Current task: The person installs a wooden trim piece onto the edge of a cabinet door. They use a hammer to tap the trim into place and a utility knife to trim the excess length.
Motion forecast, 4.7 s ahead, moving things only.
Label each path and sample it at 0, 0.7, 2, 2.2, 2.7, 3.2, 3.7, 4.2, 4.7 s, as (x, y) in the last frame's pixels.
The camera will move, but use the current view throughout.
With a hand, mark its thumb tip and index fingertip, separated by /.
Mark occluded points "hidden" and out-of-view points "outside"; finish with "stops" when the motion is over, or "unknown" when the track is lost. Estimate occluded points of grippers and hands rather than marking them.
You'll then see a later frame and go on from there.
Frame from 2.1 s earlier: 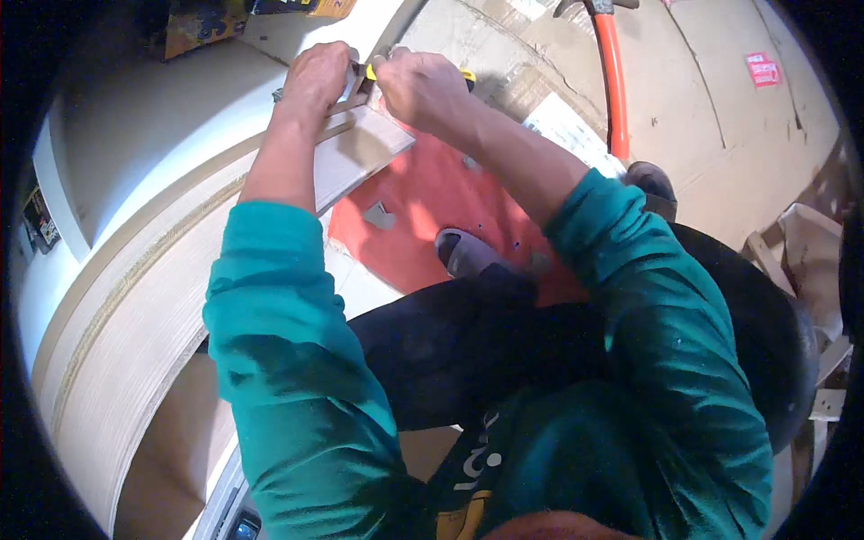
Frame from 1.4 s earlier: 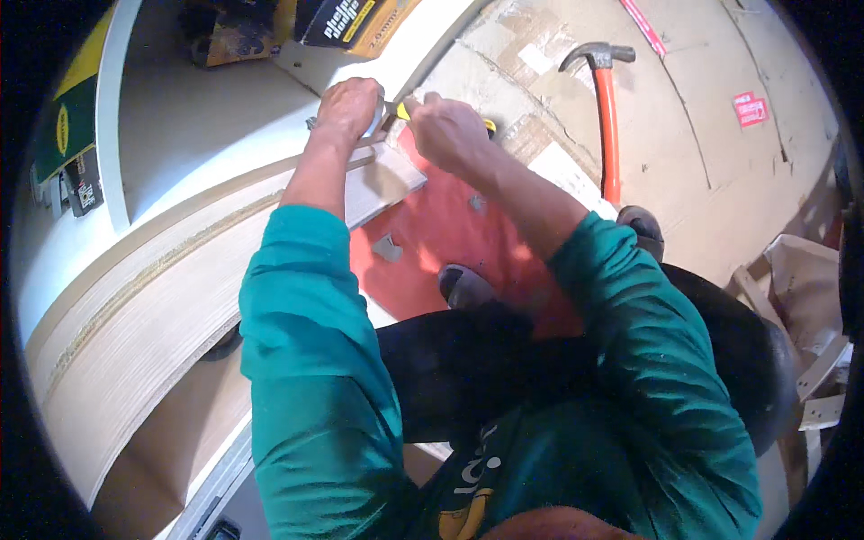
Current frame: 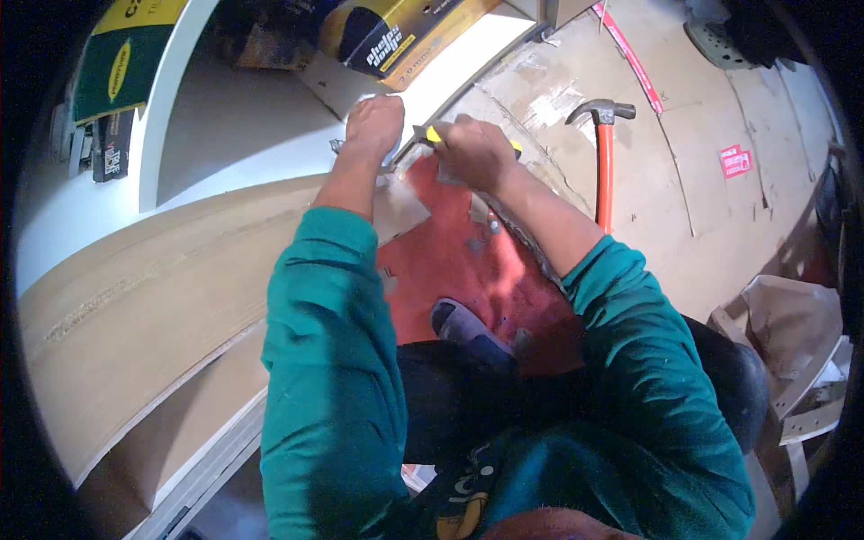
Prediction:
yellow utility knife: (435, 135) (435, 125) (428, 123) (432, 125) (443, 129) (448, 126) (448, 122) (445, 115) (505, 58)
left hand: (386, 110)/(385, 111) (384, 104)/(384, 105) (402, 124)/(406, 103) (404, 122)/(408, 107) (400, 115)/(402, 116) (401, 112)/(405, 110) (397, 107)/(400, 101) (399, 104)/(400, 97) (396, 103)/(398, 92)
right hand: (444, 147)/(444, 137) (440, 135)/(442, 128) (436, 132)/(439, 126) (440, 137)/(442, 128) (447, 139)/(451, 130) (455, 139)/(459, 129) (452, 133)/(455, 125) (453, 122)/(455, 116) (507, 64)/(511, 58)

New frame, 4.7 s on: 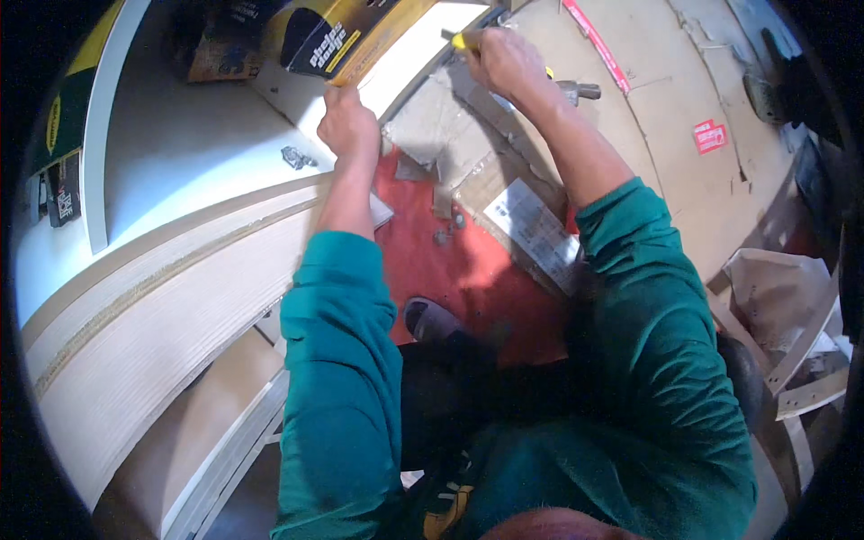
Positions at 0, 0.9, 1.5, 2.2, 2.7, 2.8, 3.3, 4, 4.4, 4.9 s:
yellow utility knife: (462, 43) (487, 92) (460, 94) (451, 95) (411, 121) (408, 118) (404, 116) (401, 120) (399, 109) hidden
left hand: (351, 99)/(353, 88) (396, 138)/(373, 111) (424, 151)/(424, 138) (409, 127)/(391, 91) (402, 139)/(385, 117) (407, 133)/(388, 115) (404, 126)/(391, 115) (412, 132)/(389, 114) (415, 129)/(394, 109) (420, 123)/(400, 99)
right hand: (464, 50)/(469, 43) (474, 95)/(489, 94) (455, 102)/(464, 85) (447, 105)/(456, 80) (416, 135)/(416, 112) (415, 133)/(417, 112) (409, 128)/(413, 111) (411, 133)/(411, 113) (407, 122)/(405, 103) (414, 117)/(408, 96)

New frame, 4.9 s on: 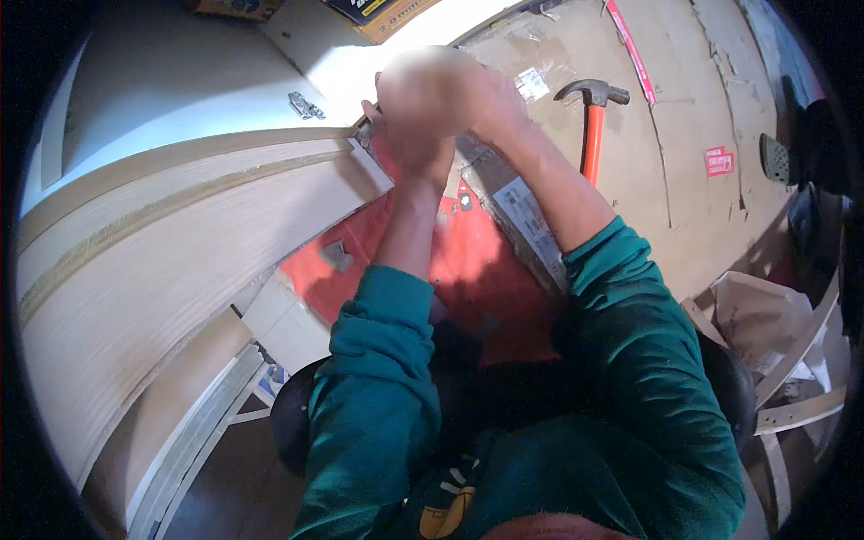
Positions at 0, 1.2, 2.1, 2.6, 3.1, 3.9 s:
yellow utility knife: hidden (438, 67) (439, 70) (480, 70) (431, 88) (424, 88)
left hand: (441, 95)/(424, 66) (450, 90)/(431, 61) (425, 106)/(404, 69) (418, 104)/(413, 65) (411, 109)/(406, 78) (442, 112)/(428, 83)
right hand: (439, 87)/(434, 64) (443, 79)/(440, 60) (452, 81)/(446, 63) (476, 81)/(486, 58) (439, 103)/(439, 80) (438, 106)/(434, 85)

